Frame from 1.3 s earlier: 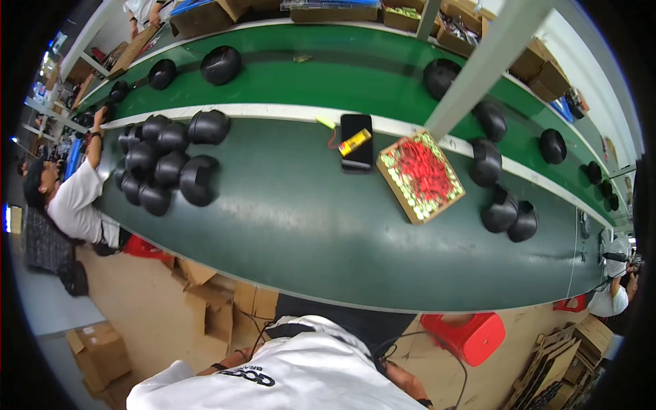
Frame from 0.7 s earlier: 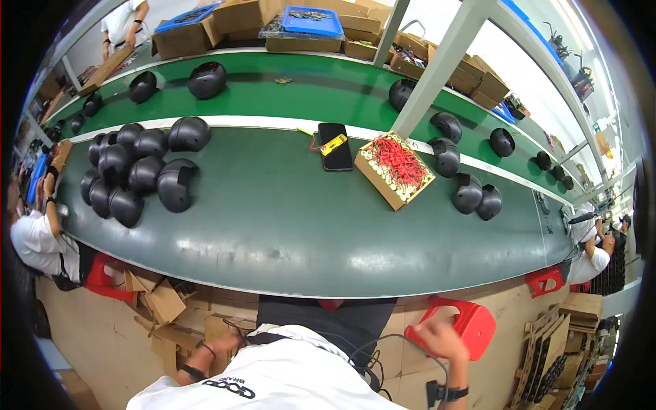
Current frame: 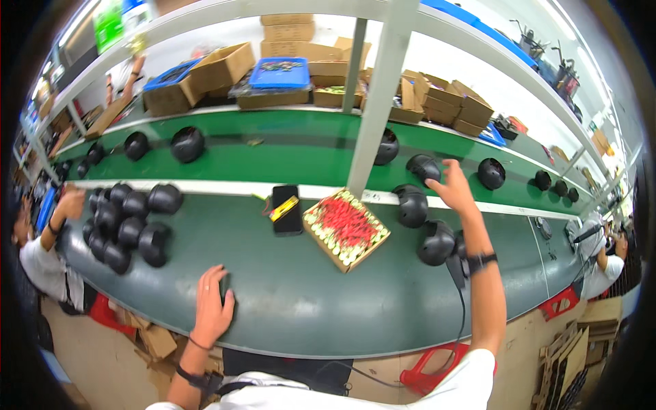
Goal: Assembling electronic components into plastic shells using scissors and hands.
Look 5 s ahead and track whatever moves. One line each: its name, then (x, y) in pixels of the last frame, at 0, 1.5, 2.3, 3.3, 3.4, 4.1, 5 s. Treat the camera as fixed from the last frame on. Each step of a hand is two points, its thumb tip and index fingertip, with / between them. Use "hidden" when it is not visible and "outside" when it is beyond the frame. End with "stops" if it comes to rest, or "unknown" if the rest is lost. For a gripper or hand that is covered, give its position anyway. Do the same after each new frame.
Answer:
left hand: (224, 297)/(220, 277) (203, 285)/(186, 260) (197, 284)/(183, 259) unknown
right hand: (426, 184)/(443, 162) outside (201, 309)/(201, 262) (173, 272)/(180, 262) (180, 261)/(188, 261) (223, 246)/(227, 253) (261, 317)/(193, 230)

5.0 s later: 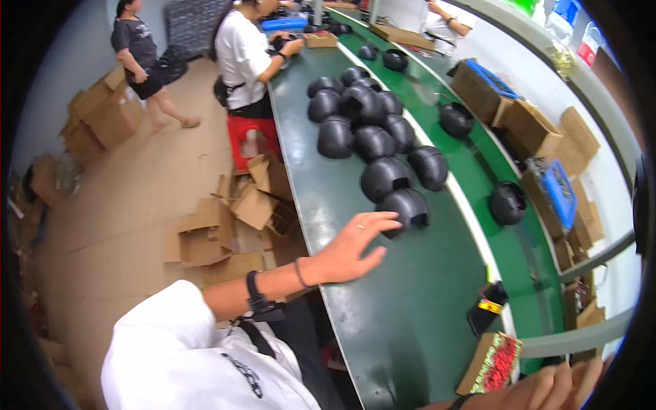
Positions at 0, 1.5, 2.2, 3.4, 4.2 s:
left hand: (378, 252)/(396, 225) (360, 257)/(357, 256) (357, 257)/(350, 255) (359, 258)/(358, 255) (224, 289)/(236, 282)

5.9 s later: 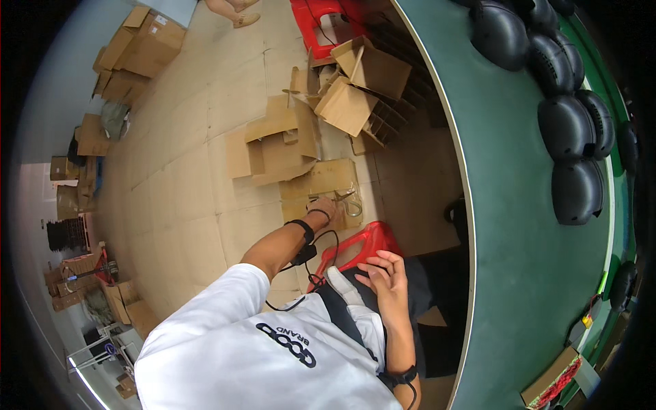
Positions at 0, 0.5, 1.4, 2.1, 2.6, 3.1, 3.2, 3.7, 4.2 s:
scissors with one white and one dark blue handle: (343, 203) (329, 197) (324, 195) (333, 198) (341, 207) (300, 219) (283, 219) (286, 215) (280, 216)
left hand: (340, 209)/(326, 203) (337, 213)/(339, 207) (337, 204)/(324, 197) (336, 210)/(331, 198) (342, 212)/(329, 215) (309, 219)/(296, 223) (292, 217)/(281, 223) (290, 218)/(277, 224) (287, 218)/(271, 223)
right hand: (368, 270)/(378, 251) (361, 269)/(370, 254) (494, 378)/(526, 374) (473, 342)/(521, 322) (474, 338)/(521, 322) (480, 331)/(525, 319) (480, 331)/(524, 319) (481, 332)/(525, 318) (491, 339)/(528, 321)

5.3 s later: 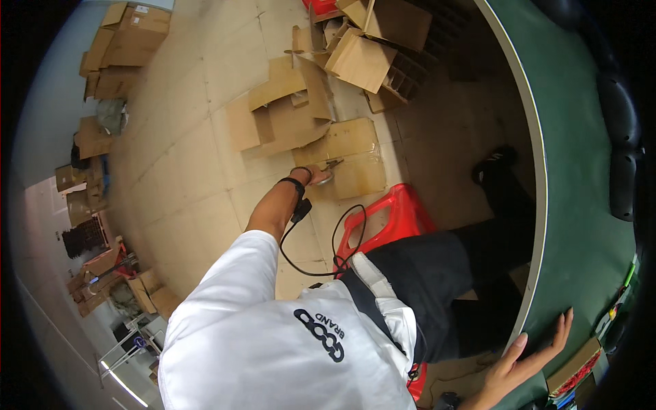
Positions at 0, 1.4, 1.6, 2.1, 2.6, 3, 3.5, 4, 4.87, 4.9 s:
scissors with one white and one dark blue handle: (325, 171) (345, 172) (365, 164) (388, 177) (465, 105) (578, 108) stops
left hand: (332, 177)/(313, 186) (356, 181)/(352, 177) (376, 178)/(374, 176) (393, 186)/(386, 184) (421, 115)/(444, 62) (425, 66)/(437, 57) (348, 177)/(343, 165) (344, 180)/(341, 170) (371, 180)/(358, 177) (369, 180)/(357, 177)
right hand: (531, 332)/(565, 314) (526, 331)/(563, 315) (525, 331)/(564, 316) (521, 335)/(560, 319) (515, 330)/(555, 316) (519, 335)/(553, 320) (530, 341)/(559, 325) (527, 338)/(558, 322) (532, 340)/(561, 326) (532, 340)/(561, 325)

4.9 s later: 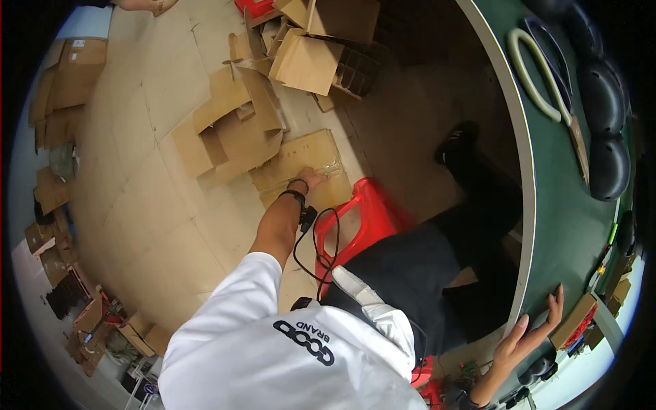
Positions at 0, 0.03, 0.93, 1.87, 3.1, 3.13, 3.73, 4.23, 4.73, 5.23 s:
scissors with one white and one dark blue handle: (563, 108) (563, 108) (563, 108) (552, 96) (285, 187) (285, 186) (292, 185) (301, 184) (272, 197) (253, 208)
left hand: (331, 180)/(317, 178) (329, 180)/(315, 179) (307, 181)/(304, 179) (536, 65)/(562, 66) (299, 190)/(282, 194) (299, 189)/(282, 193) (298, 191)/(285, 190) (307, 193)/(290, 192) (280, 205)/(263, 207) (264, 214)/(241, 217)
right hand: (530, 314)/(554, 295) (529, 314)/(554, 295) (518, 309)/(547, 288) (512, 297)/(546, 275) (522, 296)/(553, 273) (522, 297)/(553, 273) (524, 299)/(554, 275) (524, 296)/(556, 272) (520, 299)/(554, 272) (522, 292)/(556, 268)

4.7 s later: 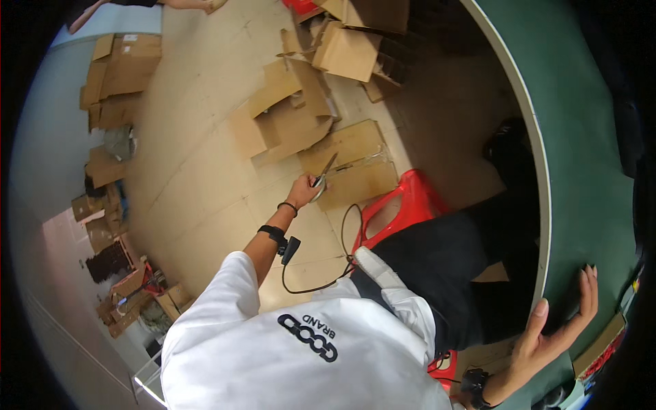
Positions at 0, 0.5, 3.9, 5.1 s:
scissors with one white and one dark blue handle: (322, 179) (304, 190) (329, 175) (573, 134)
left hand: (328, 187)/(312, 188) (313, 195)/(292, 198) (327, 186)/(319, 182) (348, 137)/(347, 135)
right hand: (548, 296)/(588, 269) (552, 290)/(591, 265) (551, 282)/(591, 263) (546, 280)/(581, 260)

